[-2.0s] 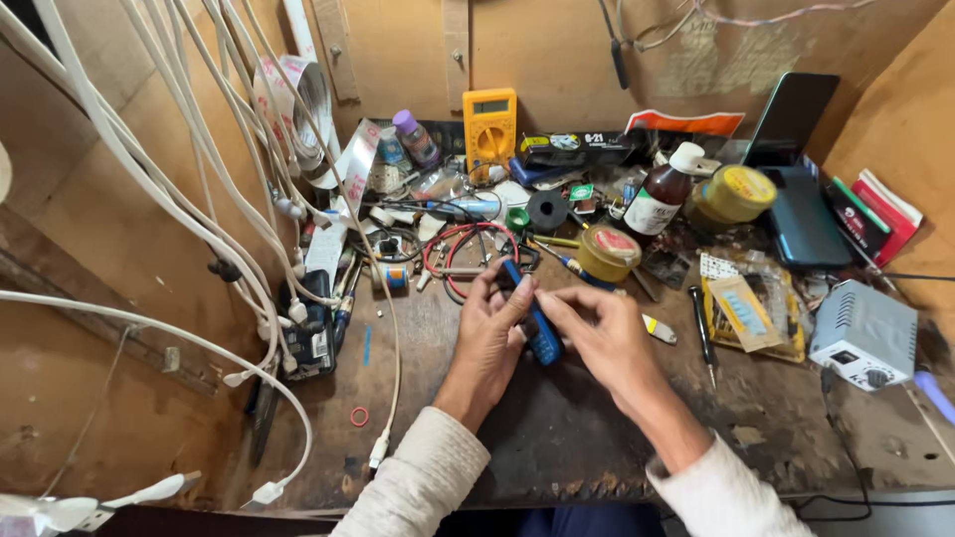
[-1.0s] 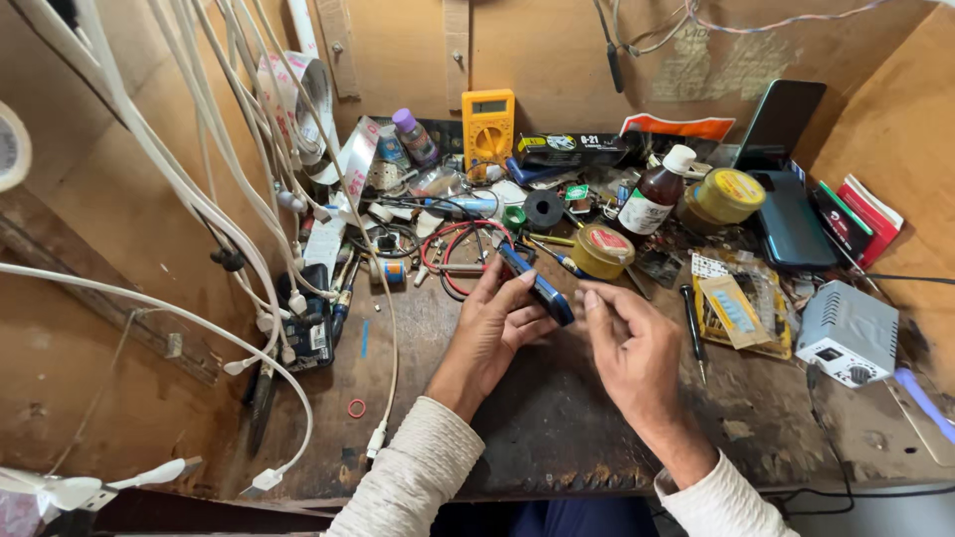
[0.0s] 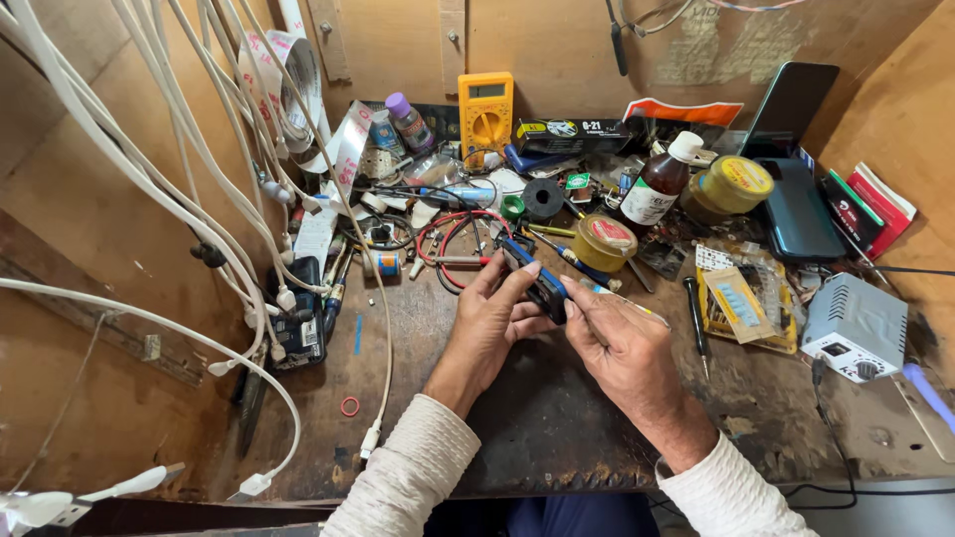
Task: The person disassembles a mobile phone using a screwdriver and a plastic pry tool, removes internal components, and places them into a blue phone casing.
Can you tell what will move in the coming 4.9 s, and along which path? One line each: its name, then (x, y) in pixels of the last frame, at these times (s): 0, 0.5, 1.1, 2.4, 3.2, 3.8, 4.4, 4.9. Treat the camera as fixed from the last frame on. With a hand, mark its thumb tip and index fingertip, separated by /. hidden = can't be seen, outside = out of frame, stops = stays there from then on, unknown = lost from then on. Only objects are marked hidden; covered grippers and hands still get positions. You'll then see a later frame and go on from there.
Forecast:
blue keypad mobile phone: (536, 277) (536, 278) (541, 282) (504, 286) (498, 276) (500, 273) (500, 273) (507, 276)
flat pry tool with white and yellow label: (639, 309) (639, 309) (639, 309) (592, 300) (572, 287) hidden hidden (601, 321)
left hand: (531, 268)/(530, 257) (533, 271)/(528, 254) (553, 286)/(526, 242) (514, 271)/(471, 244) (513, 253)/(462, 246) (523, 253)/(463, 243) (525, 254)/(463, 244) (532, 261)/(475, 235)
right hand: (568, 307)/(568, 278) (568, 309)/(566, 279) (575, 315)/(580, 292) (582, 301)/(582, 279) (558, 287)/(559, 276) (557, 286)/(560, 276) (561, 291)/(560, 276) (572, 286)/(569, 285)

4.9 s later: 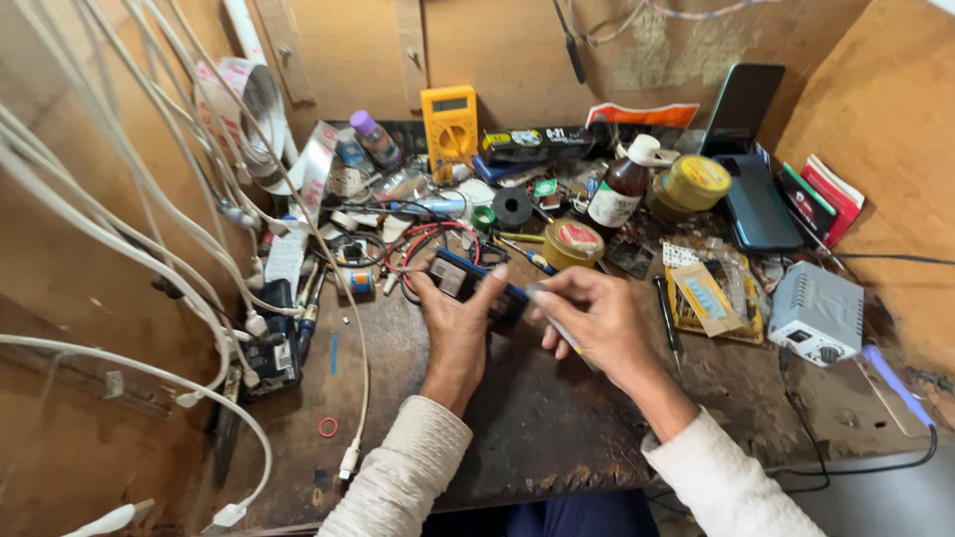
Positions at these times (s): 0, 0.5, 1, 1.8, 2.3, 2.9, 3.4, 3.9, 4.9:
blue keypad mobile phone: (477, 288) (482, 289) (488, 292) (493, 296) (495, 301) (497, 301) (490, 294) stops
flat pry tool with white and yellow label: (564, 328) (580, 313) (610, 343) (610, 343) (610, 343) (610, 343) (610, 343) (610, 343) (586, 319)
left hand: (500, 272)/(443, 249) (492, 277)/(452, 240) (500, 277)/(461, 241) (509, 284)/(473, 255) (476, 261)/(476, 253) (482, 261)/(484, 255) (459, 255)/(477, 258) (458, 257)/(475, 254) (485, 269)/(463, 246)
right hand: (542, 294)/(539, 293) (567, 302)/(573, 289) (534, 317)/(530, 295) (539, 326)/(540, 268) (533, 337)/(526, 315) (520, 328)/(520, 315) (504, 304)/(508, 295) (494, 290)/(499, 284) (584, 316)/(594, 299)

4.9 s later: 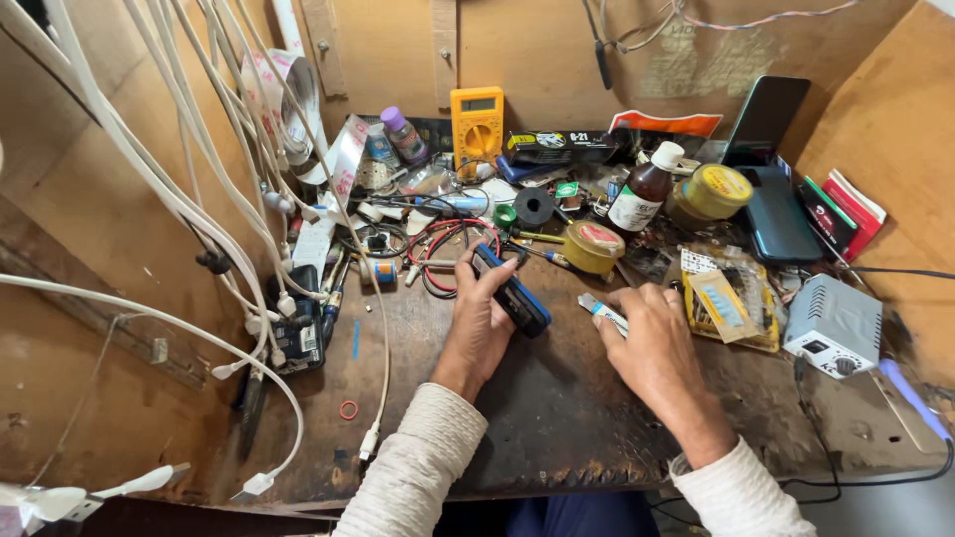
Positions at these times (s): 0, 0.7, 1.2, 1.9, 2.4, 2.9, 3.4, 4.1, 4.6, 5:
flat pry tool with white and yellow label: (609, 316) (564, 296) (561, 302) (556, 303) (554, 303) (578, 327) (571, 329) hidden hidden hidden
right hand: (601, 317)/(611, 301) (557, 297)/(555, 278) (546, 299)/(545, 282) (534, 315)/(535, 292) (547, 302)/(545, 299) (550, 305)/(547, 304) (545, 305)/(545, 304) (536, 292)/(536, 276) (536, 306)/(532, 279) (541, 291)/(536, 281)

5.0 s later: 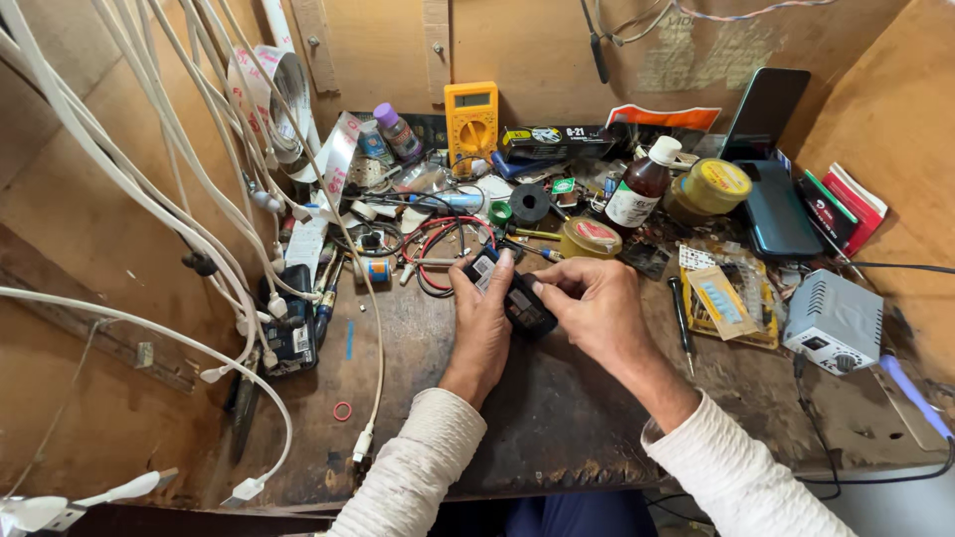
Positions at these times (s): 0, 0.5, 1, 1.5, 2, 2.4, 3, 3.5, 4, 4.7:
blue keypad mobile phone: (510, 291) (516, 289) (520, 289) (516, 287) (524, 286) (535, 280) (529, 279) (524, 276) (528, 274) (518, 263)
flat pry tool with white and yellow label: hidden (600, 300) (592, 332) (582, 333) (584, 332) (581, 334) (596, 330) (587, 328) (583, 322) (617, 339)
left hand: (500, 258)/(486, 253) (504, 256)/(491, 247) (493, 251)/(498, 255) (493, 251)/(502, 253) (511, 254)/(509, 246) (547, 290)/(527, 241) (541, 288)/(528, 243) (517, 274)/(523, 245) (524, 275)/(527, 247) (522, 269)/(500, 229)
right hand: (541, 285)/(536, 275) (586, 269)/(581, 263) (558, 318)/(557, 293) (553, 324)/(552, 276) (561, 317)/(580, 260) (566, 323)/(577, 265) (568, 312)/(576, 269) (568, 319)/(565, 282) (573, 318)/(570, 277) (585, 297)/(575, 306)

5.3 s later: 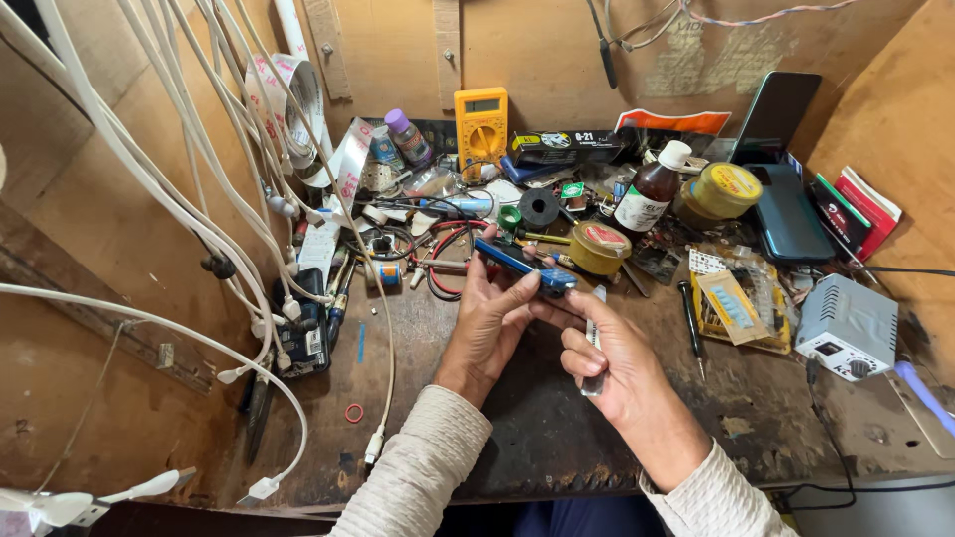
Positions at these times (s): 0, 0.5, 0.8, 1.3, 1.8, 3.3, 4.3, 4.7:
blue keypad mobile phone: (525, 267) (567, 274) (553, 288) (543, 286) stops
flat pry tool with white and yellow label: (594, 340) (627, 330) (600, 347) (580, 311) (561, 275) (555, 283) (562, 270) (554, 269)
left hand: (534, 279)/(497, 224) (555, 280)/(526, 248) (567, 306)/(533, 245) (558, 306)/(520, 239) stops
right hand: (579, 294)/(556, 291) (593, 315)/(595, 305) (581, 339)/(586, 312) (611, 304)/(600, 305) (557, 275)/(557, 256) (558, 284)/(557, 274) (559, 270)/(559, 257) (551, 269)/(551, 258)

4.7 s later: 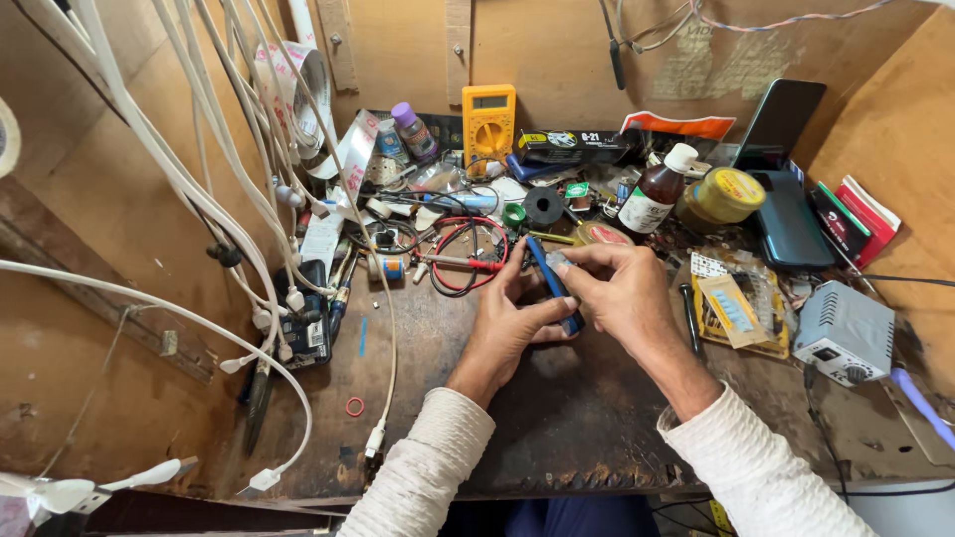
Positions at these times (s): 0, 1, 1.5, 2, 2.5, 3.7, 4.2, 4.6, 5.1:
flat pry tool with white and yellow label: (566, 268) (578, 257) (683, 297) (680, 305) (677, 313) stops
left hand: (567, 305)/(526, 237) (575, 303)/(534, 238) (572, 303)/(529, 237) (575, 304)/(534, 230) (572, 298)/(535, 231) (537, 274)/(554, 257) (540, 277)/(538, 250) (556, 297)/(540, 253) (560, 297)/(545, 256)
right hand: (562, 269)/(561, 258) (574, 253)/(574, 241) (659, 290)/(673, 276) (626, 292)/(641, 267) (579, 308)/(556, 291) (607, 303)/(567, 294) (570, 323)/(570, 288) (580, 318)/(577, 291) (586, 316)/(578, 293)

